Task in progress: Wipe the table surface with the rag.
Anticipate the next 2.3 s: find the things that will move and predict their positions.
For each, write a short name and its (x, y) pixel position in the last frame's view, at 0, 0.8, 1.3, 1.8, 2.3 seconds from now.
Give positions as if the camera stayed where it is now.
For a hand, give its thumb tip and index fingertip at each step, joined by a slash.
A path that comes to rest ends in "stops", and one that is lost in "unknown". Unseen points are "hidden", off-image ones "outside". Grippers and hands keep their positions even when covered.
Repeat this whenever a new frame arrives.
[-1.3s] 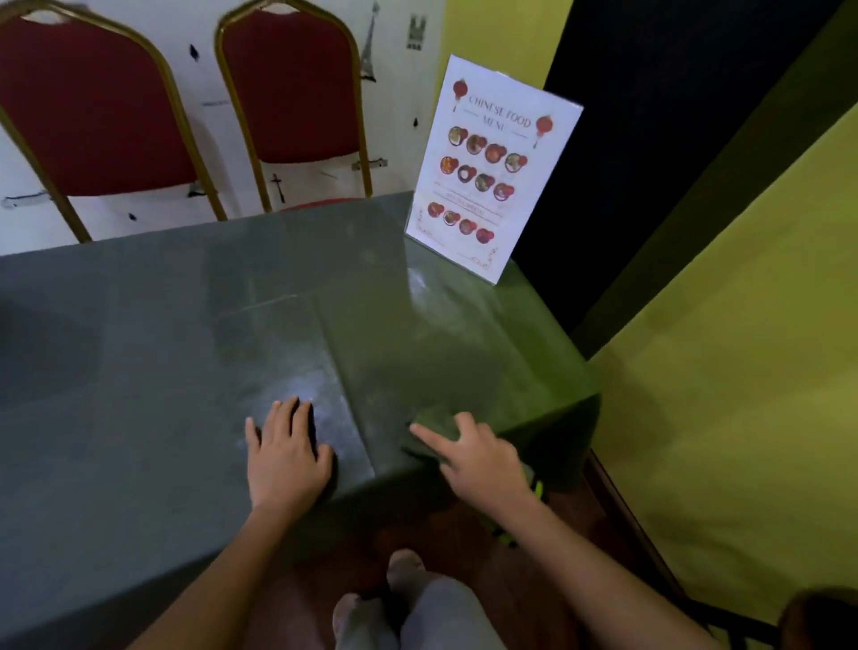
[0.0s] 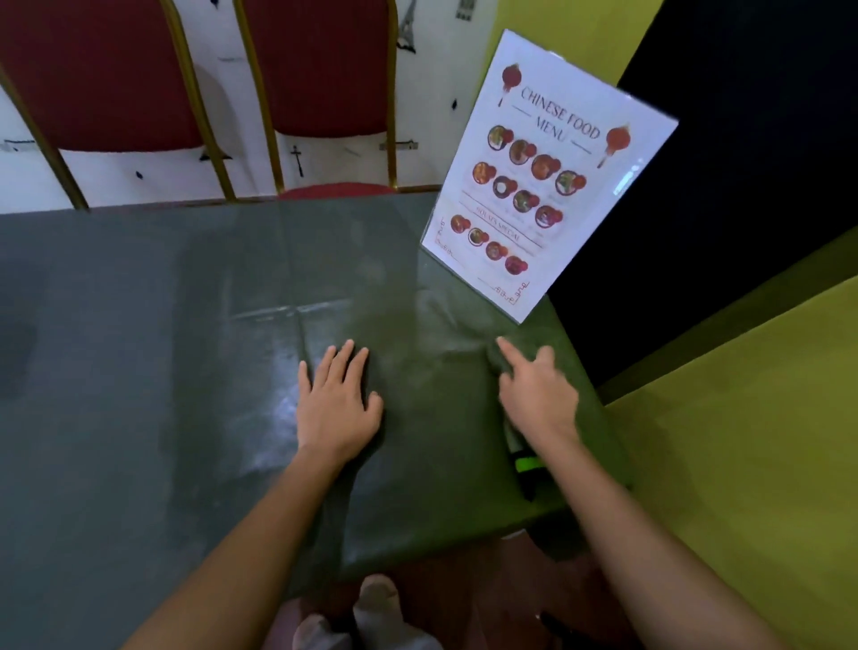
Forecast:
dark green rag with neon stripe: (523, 415) (533, 403) (454, 322) (584, 453) (522, 410)
left hand: (372, 386)/(360, 348) (373, 342)/(354, 307) (373, 343)/(355, 307) (392, 415)/(373, 371) (377, 426)/(362, 379)
right hand: (507, 370)/(505, 335) (511, 372)/(509, 333) (432, 302)/(419, 272) (561, 428)/(559, 387) (476, 381)/(506, 339)

